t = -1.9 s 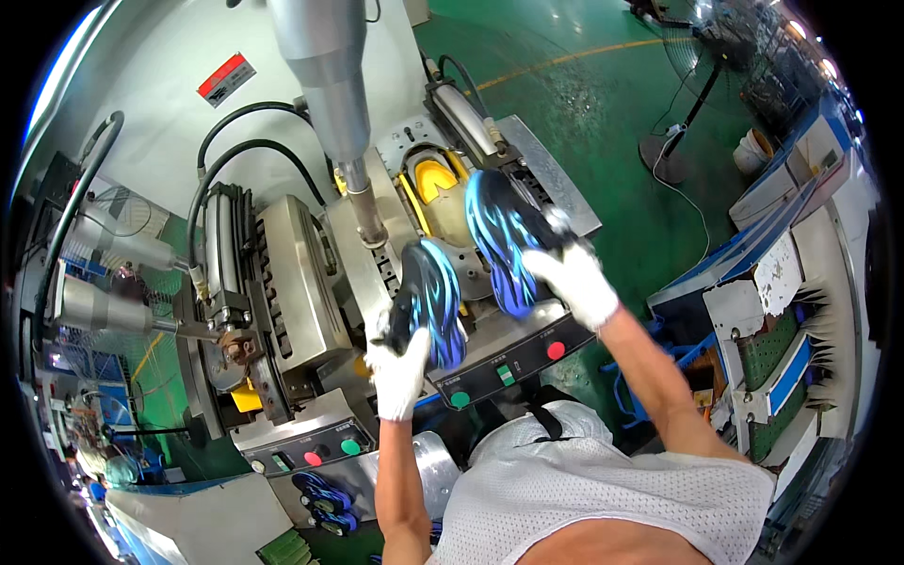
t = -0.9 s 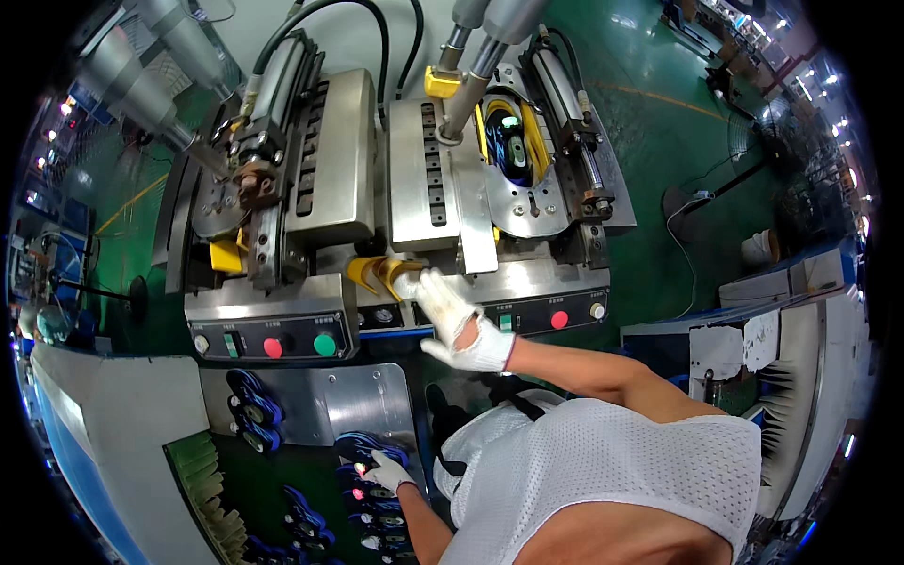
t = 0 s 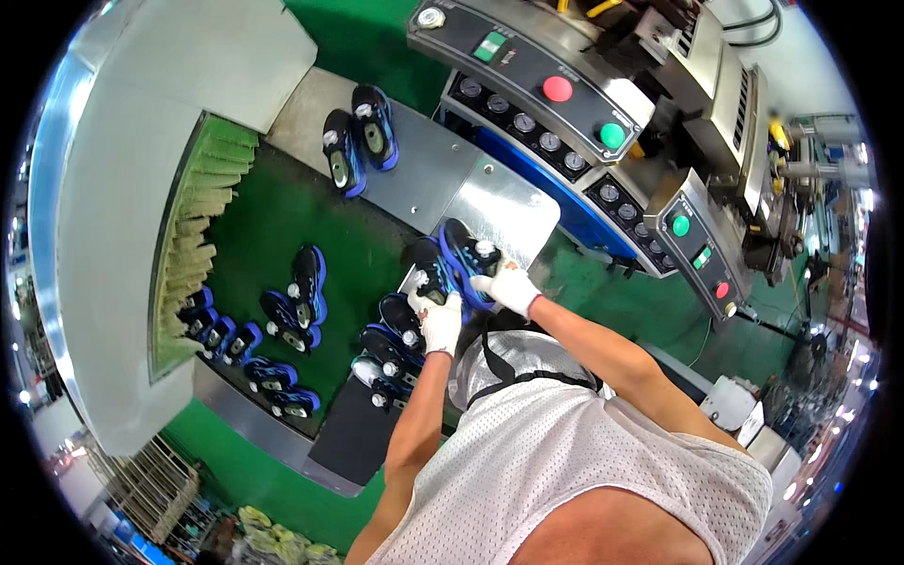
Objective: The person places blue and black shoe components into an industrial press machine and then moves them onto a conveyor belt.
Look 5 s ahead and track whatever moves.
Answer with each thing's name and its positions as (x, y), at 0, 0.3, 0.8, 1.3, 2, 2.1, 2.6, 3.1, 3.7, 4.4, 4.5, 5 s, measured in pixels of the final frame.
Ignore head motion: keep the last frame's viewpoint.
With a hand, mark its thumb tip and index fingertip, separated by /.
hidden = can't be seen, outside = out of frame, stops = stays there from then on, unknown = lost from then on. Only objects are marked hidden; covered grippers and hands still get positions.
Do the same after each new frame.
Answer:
black and blue sneaker: (469, 261) (574, 283) (665, 464) (682, 500) hidden hidden hidden hidden hidden hidden hidden hidden
black and blue sneaker: (431, 275) (541, 259) (692, 420) (717, 450) hidden hidden hidden hidden hidden hidden hidden hidden
black and blue sneaker: (308, 284) (308, 284) (308, 284) (308, 284) (308, 284) (308, 284) (352, 260) (605, 208) (700, 160) (710, 153) (714, 161) (697, 134)
left hand: (455, 293)/(421, 285) (545, 294)/(524, 258) (684, 428)/(698, 406) (700, 453)/(716, 439) (281, 251)/(269, 249) (297, 262)/(273, 259) (354, 279)/(323, 261) (502, 187)/(487, 145) (585, 74)/(582, 32) (580, 2)/outside outside outside
right hand: (475, 283)/(495, 254) (571, 301)/(573, 301) (663, 465)/(646, 467) (684, 499)/(679, 511) (615, 286)/(626, 273) (601, 283)/(612, 266) (519, 259)/(518, 242) (640, 219)/(603, 183) (718, 201)/(687, 164) (736, 190)/(694, 148) (741, 197)/(697, 155) (708, 158)/(697, 141)

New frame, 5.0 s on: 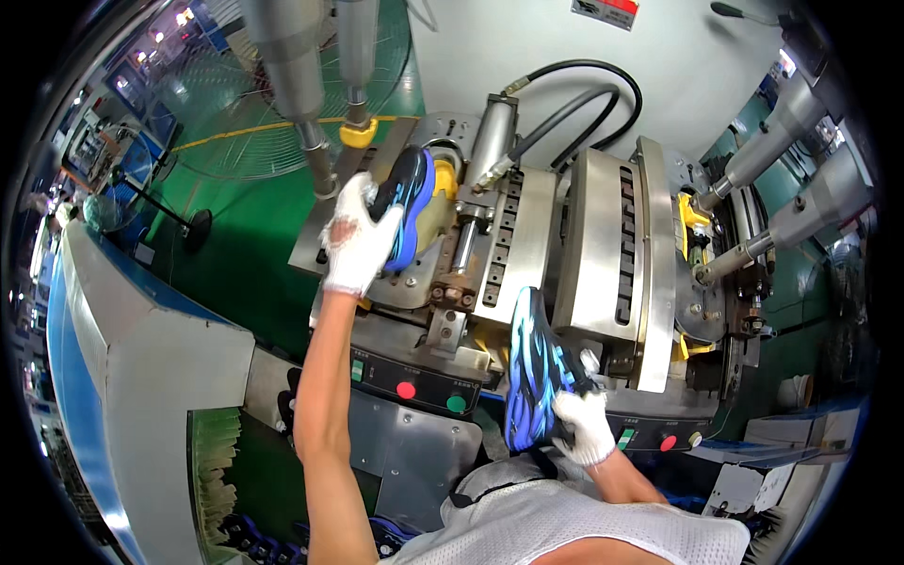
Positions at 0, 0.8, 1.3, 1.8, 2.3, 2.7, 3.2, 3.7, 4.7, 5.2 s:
black and blue sneaker: (699, 247) (699, 247) (699, 247) (699, 247) (699, 247) (699, 247) (699, 247) (699, 247) (693, 276) (521, 484)
black and blue sneaker: (541, 369) (435, 191) (436, 172) (415, 178) stops
black and blue sneaker: (403, 208) (418, 515) (400, 525) (408, 520) stops
black and blue sneaker: outside outside outside outside outside (311, 561) outside (572, 514) (718, 402) (644, 250)
left hand: (393, 214)/(360, 184) (421, 527)/(403, 534) (420, 521)/(406, 529) outside outside (315, 552)/(315, 564) (305, 555)/(297, 557) (569, 482)/(590, 469) (662, 258)/(650, 235) (485, 487)/(482, 468)
right hand: (551, 398)/(551, 366) (421, 186)/(427, 183) (410, 158)/(423, 140) (476, 378)/(458, 334) (505, 445)/(502, 408) (452, 459)/(439, 427) (412, 549)/(406, 510) (565, 501)/(565, 465) (677, 450)/(700, 426) (639, 253)/(645, 257)

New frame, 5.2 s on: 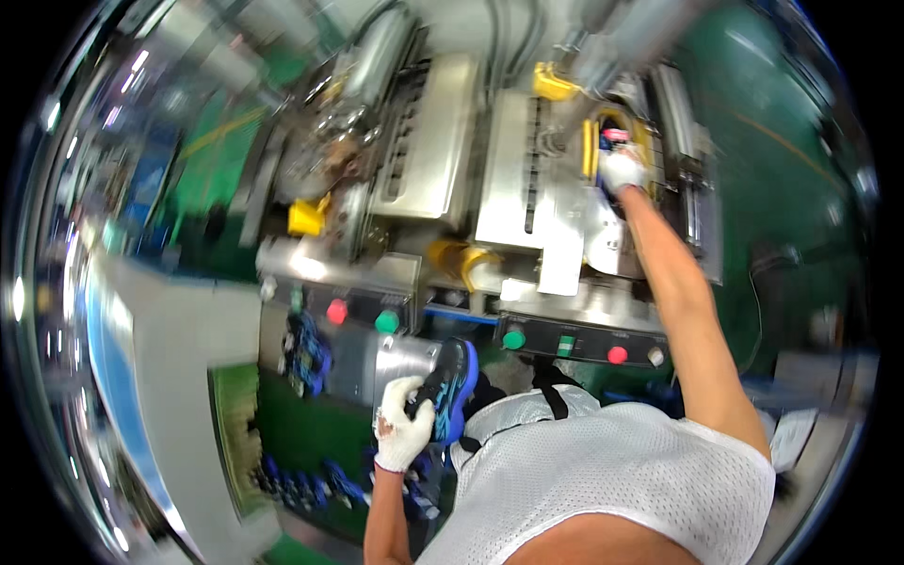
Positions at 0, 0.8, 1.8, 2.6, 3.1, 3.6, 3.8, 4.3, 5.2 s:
black and blue sneaker: (448, 391) (392, 373) (342, 355) stops
black and blue sneaker: (616, 148) (653, 131) stops
black and blue sneaker: (333, 471) (333, 471) (325, 459) (435, 324) (410, 331) (435, 337) (445, 321) (418, 340) (429, 330)
left hand: (426, 395)/(421, 375) (421, 389)/(396, 382) (322, 465)/(317, 467) (394, 358)/(389, 343) (429, 383)/(419, 368) (438, 386)/(430, 376) (433, 384)/(425, 375) (417, 382)/(408, 371) (356, 328)/(342, 305)
right hand: (611, 152)/(623, 157) (529, 322)/(534, 275) (439, 399)/(445, 362) (474, 352)/(449, 300) (462, 363)/(415, 320) (484, 352)/(460, 303) (490, 340)/(479, 295) (461, 364)/(444, 339) (457, 359)/(446, 317)

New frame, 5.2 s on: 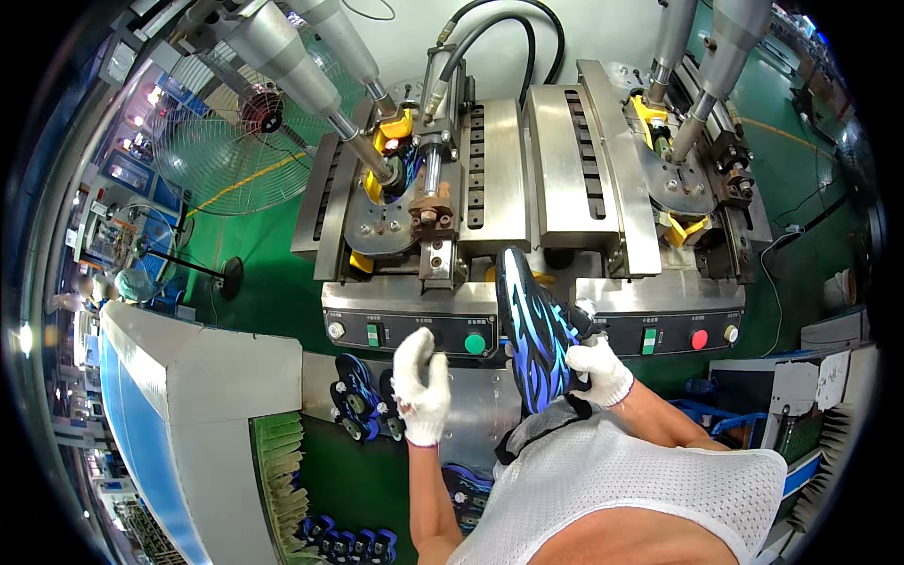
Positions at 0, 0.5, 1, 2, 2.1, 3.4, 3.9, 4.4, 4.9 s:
black and blue sneaker: (400, 169) (400, 169) (410, 160) (460, 453) (460, 453) (466, 459) stops
black and blue sneaker: (658, 138) (658, 138) (658, 138) (658, 138) (658, 138) (658, 138) (658, 138) (658, 138) (636, 172)
black and blue sneaker: (537, 331) (552, 316) (560, 313) (434, 170) (438, 167) (363, 238) hidden hidden hidden
black and blue sneaker: (383, 547) (383, 547) (383, 547) (383, 547) (383, 547) (394, 543) (400, 484) (663, 366) (731, 352)
left hand: (437, 357)/(423, 335) (402, 220)/(395, 204) (412, 171)/(395, 153) (483, 460)/(459, 463) (482, 457)/(459, 459) (388, 548)/(385, 551) (422, 489)/(411, 483) (619, 328)/(617, 283) (641, 181)/(615, 164)
right hand: (561, 356)/(537, 325) (570, 358)/(553, 332) (579, 356)/(568, 325) (427, 157)/(430, 157) (429, 150)/(432, 149) (494, 389)/(480, 344) (442, 498)/(425, 471) (675, 394)/(661, 367) (711, 396)/(721, 367)

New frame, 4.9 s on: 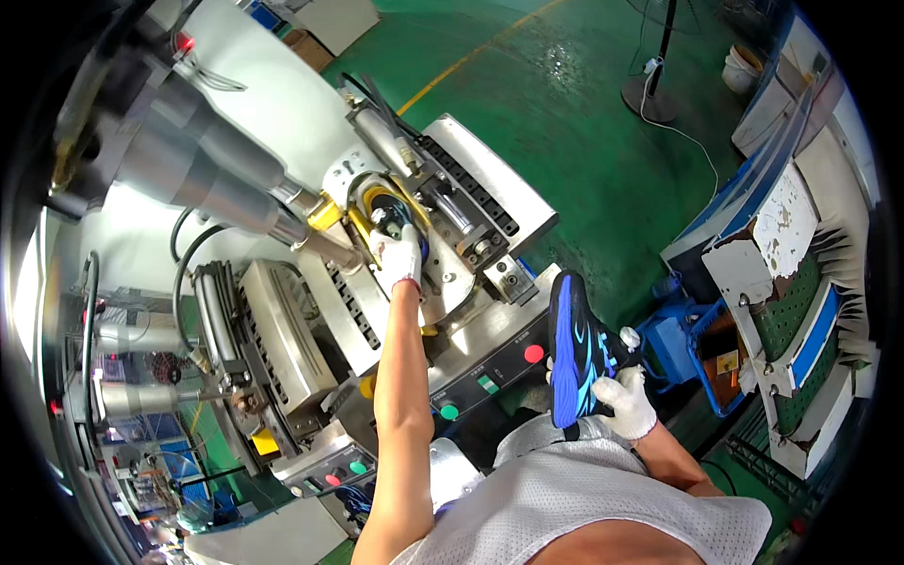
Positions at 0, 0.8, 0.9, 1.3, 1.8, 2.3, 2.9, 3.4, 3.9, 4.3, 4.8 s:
black and blue sneaker: (462, 514) (462, 514) (462, 514) (462, 514) (462, 514) (454, 504) (559, 435) (803, 304) (803, 297) hidden hidden
black and blue sneaker: (397, 226) (410, 437) (431, 467) (439, 503) (441, 500) (446, 485) (600, 448) (823, 370) (821, 378) hidden hidden
black and blue sneaker: (582, 349) (359, 244) (379, 221) (370, 234) hidden hidden hidden hidden hidden hidden hidden
left hand: (408, 228)/(382, 230) (410, 458)/(387, 436) (436, 485)/(416, 472) (454, 491)/(445, 502) (477, 522)/(461, 529) (470, 500)/(460, 508) (562, 459)/(538, 425) (787, 313)/(790, 273) (621, 397)/(612, 382) (448, 562)/(449, 564) outside
right hand: (583, 407)/(583, 368) (381, 226)/(397, 211) (398, 218)/(407, 207) (385, 229)/(401, 207) (466, 406)/(424, 391) (464, 484)/(460, 464) (602, 446)/(627, 419) (811, 371)/(833, 371) (694, 358)/(698, 328) (550, 393)/(547, 370) (522, 430)/(511, 407)

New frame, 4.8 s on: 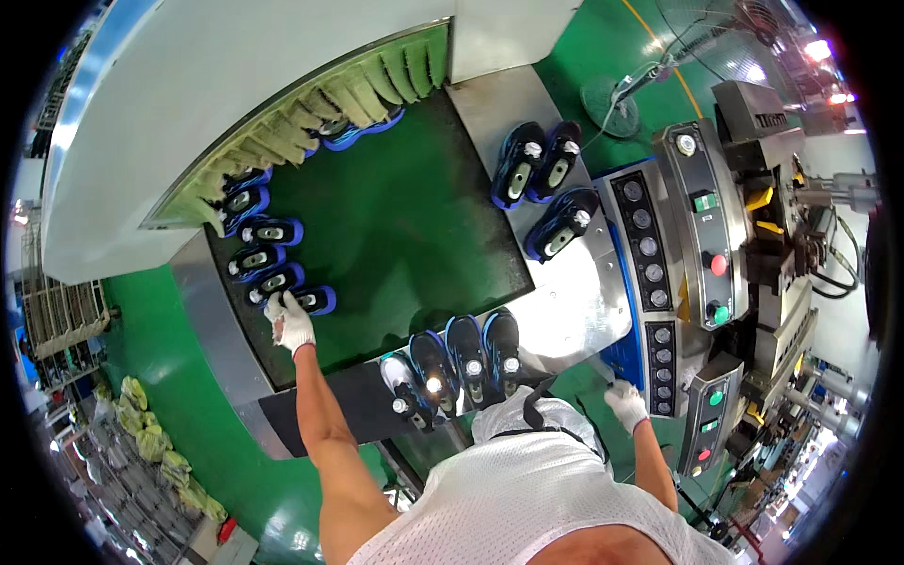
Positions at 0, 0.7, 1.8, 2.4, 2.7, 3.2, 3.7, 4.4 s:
black and blue sneaker: hidden hidden (829, 252) (829, 252) (773, 201) (789, 190) (633, 281) (518, 316)
black and blue sneaker: (307, 301) (667, 317) (749, 363) (746, 361) (750, 366) (761, 353) (750, 176) (752, 182)
left hand: (285, 294)/(277, 293) (674, 352)/(697, 331) (654, 317)/(659, 292) (766, 233)/(778, 223) (744, 192)/(752, 178) (781, 179)/(786, 156) (604, 287)/(599, 257) (526, 321)/(515, 312)
right hand: (605, 397)/(617, 382) (631, 348)/(644, 314) (742, 390)/(735, 364) (732, 390)/(734, 364) (742, 392)/(736, 363) (750, 380)/(747, 356) (757, 168)/(757, 166) (735, 168)/(736, 168)

